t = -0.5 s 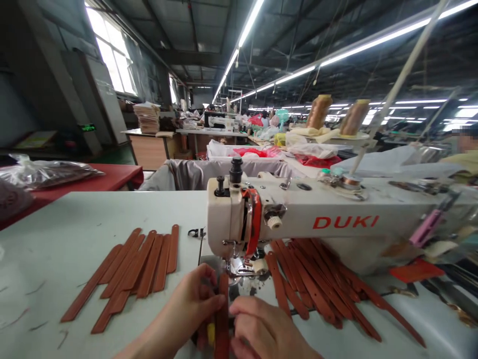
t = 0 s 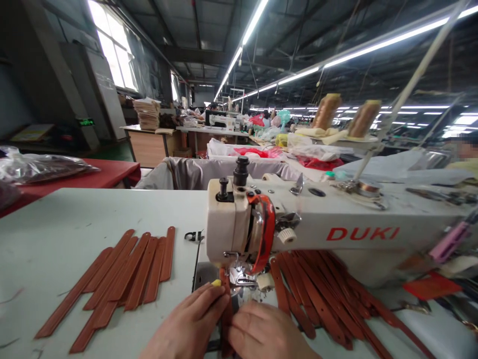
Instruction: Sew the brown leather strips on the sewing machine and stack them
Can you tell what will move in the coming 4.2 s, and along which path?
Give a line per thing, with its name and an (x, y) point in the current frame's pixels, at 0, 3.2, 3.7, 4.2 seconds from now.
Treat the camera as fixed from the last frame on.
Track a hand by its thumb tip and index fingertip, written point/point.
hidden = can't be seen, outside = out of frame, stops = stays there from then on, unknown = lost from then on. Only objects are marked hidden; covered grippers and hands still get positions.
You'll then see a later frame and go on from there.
long brown leather strip: (226, 314) (223, 278) (223, 294) (222, 312)
left hand: (214, 320)/(233, 301) (214, 309)/(238, 294) unknown

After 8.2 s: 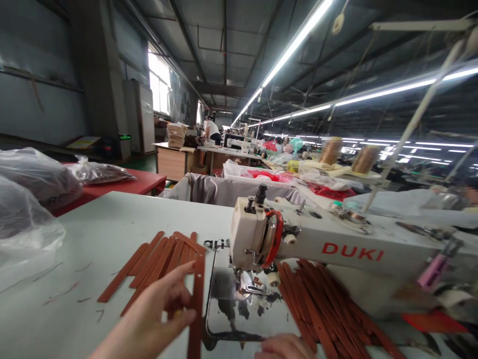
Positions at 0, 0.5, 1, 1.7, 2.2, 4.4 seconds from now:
long brown leather strip: (197, 307) (171, 291) (144, 274) stops
long brown leather strip: hidden (293, 307) (232, 332) (238, 313) (238, 308) (238, 307)

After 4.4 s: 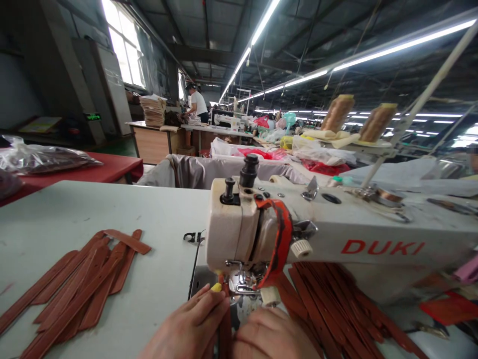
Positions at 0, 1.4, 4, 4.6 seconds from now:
long brown leather strip: (225, 321) (222, 349) (210, 330) (224, 322)
short brown leather strip: hidden (200, 250) (147, 224) (147, 224)
left hand: (212, 324)/(236, 304) (188, 264)/(215, 259) (222, 302)/(213, 314) (211, 336)/(243, 315)
right hand: (239, 339)/(239, 353) outside/(212, 353) outside (231, 358)/(218, 356)

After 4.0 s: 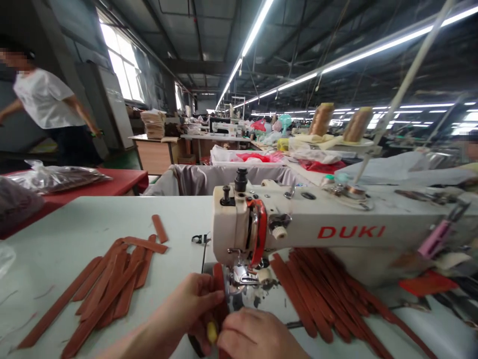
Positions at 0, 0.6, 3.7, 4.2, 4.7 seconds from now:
long brown leather strip: (220, 311) (232, 305) (230, 276) (227, 269) (224, 311)
left hand: (228, 288)/(222, 300) (221, 318)/(247, 299) (225, 314)/(244, 287) (221, 257)/(224, 258) (224, 310)/(223, 274)
right hand: (219, 339)/(217, 347) (238, 328)/(229, 331) unknown

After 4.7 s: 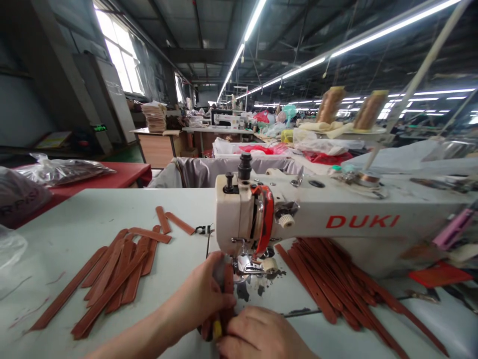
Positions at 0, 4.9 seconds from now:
short brown leather strip: (208, 324) (192, 225)
left hand: (227, 298)/(226, 264) (216, 303)/(237, 282)
right hand: (226, 340)/(222, 345) (238, 336)/(234, 339)

